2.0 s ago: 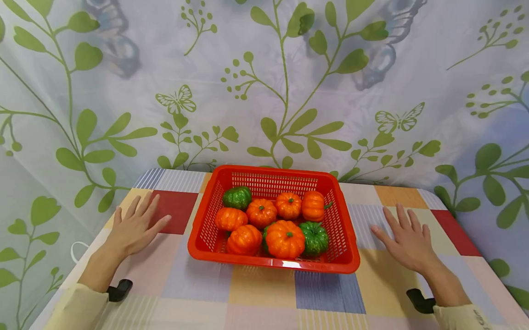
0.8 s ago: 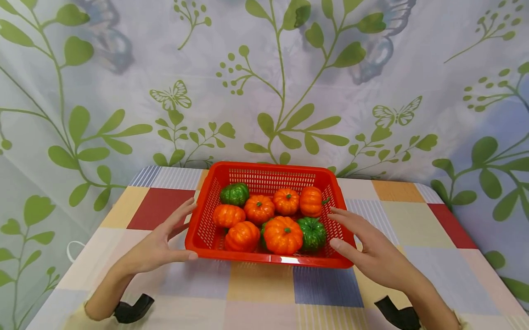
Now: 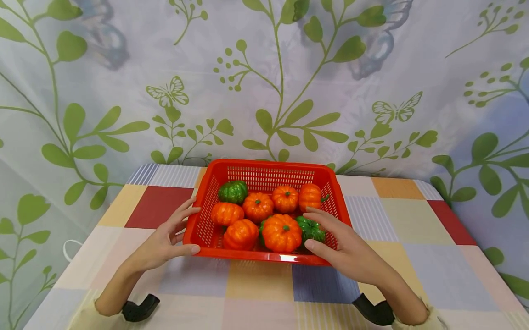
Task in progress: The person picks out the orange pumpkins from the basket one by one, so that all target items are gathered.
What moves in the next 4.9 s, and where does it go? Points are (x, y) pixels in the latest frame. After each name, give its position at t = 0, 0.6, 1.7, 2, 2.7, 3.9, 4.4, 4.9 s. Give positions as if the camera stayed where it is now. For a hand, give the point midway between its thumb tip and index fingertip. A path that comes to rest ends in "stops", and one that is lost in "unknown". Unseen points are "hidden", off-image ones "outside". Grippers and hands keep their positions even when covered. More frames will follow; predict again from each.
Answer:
orange pumpkin with a short stem: (282, 233) (282, 233) (282, 233) (282, 233) (283, 231) (291, 226) (303, 226) (316, 230)
right hand: (308, 231) (301, 230) (287, 228) (284, 229) (286, 229) (295, 222) (308, 223) (321, 227)

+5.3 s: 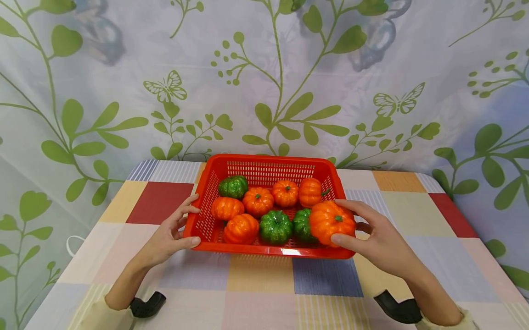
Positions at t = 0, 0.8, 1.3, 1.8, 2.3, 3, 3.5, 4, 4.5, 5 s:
orange pumpkin with a short stem: (332, 224) (358, 217) (373, 206) (382, 204) (373, 205) stops
right hand: (338, 219) (365, 213) (381, 201) (390, 199) (380, 199) (376, 202) (377, 201) (378, 200) (382, 200) (393, 202)

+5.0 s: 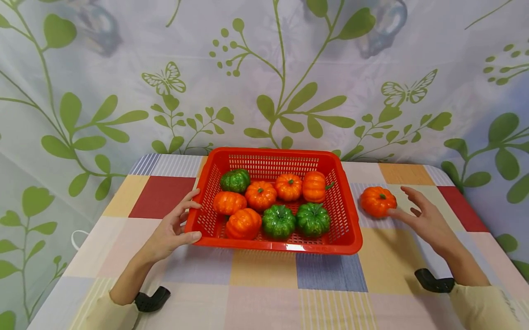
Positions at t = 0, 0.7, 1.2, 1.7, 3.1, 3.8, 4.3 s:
right hand: (401, 196) (394, 198) (378, 205) (359, 216) (302, 223) (266, 218) (244, 213)

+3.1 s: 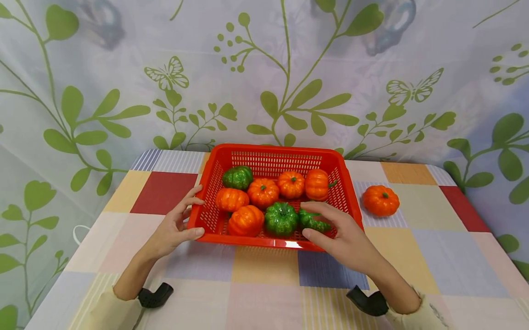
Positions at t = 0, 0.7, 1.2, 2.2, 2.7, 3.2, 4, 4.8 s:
right hand: (306, 221) (269, 215) (247, 211) (242, 215) (244, 217) (244, 219) (244, 216) (250, 210)

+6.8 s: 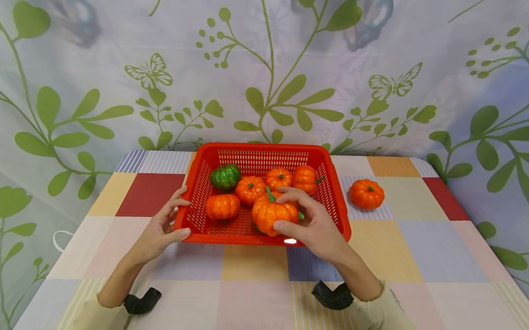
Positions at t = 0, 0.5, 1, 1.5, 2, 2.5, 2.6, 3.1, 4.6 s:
orange pumpkin with a long stem: (275, 214) (284, 212) (300, 213) (316, 225) (342, 237) (378, 240) (381, 240) (401, 232) (410, 204)
right hand: (280, 215) (287, 210) (306, 212) (317, 224) (346, 235) (383, 238) (387, 238) (410, 228) (418, 198)

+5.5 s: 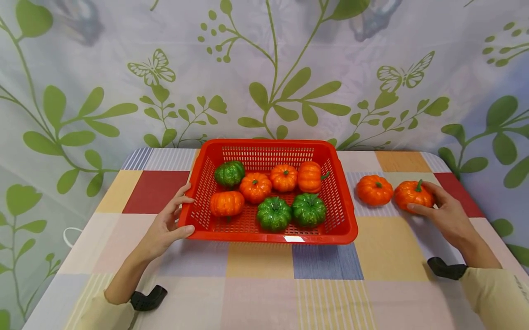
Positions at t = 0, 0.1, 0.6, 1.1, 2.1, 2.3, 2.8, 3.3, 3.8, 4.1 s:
right hand: (420, 191) (420, 191) (420, 191) (425, 190) (431, 189) (435, 191) (437, 193) (413, 199) (394, 209) (380, 212)

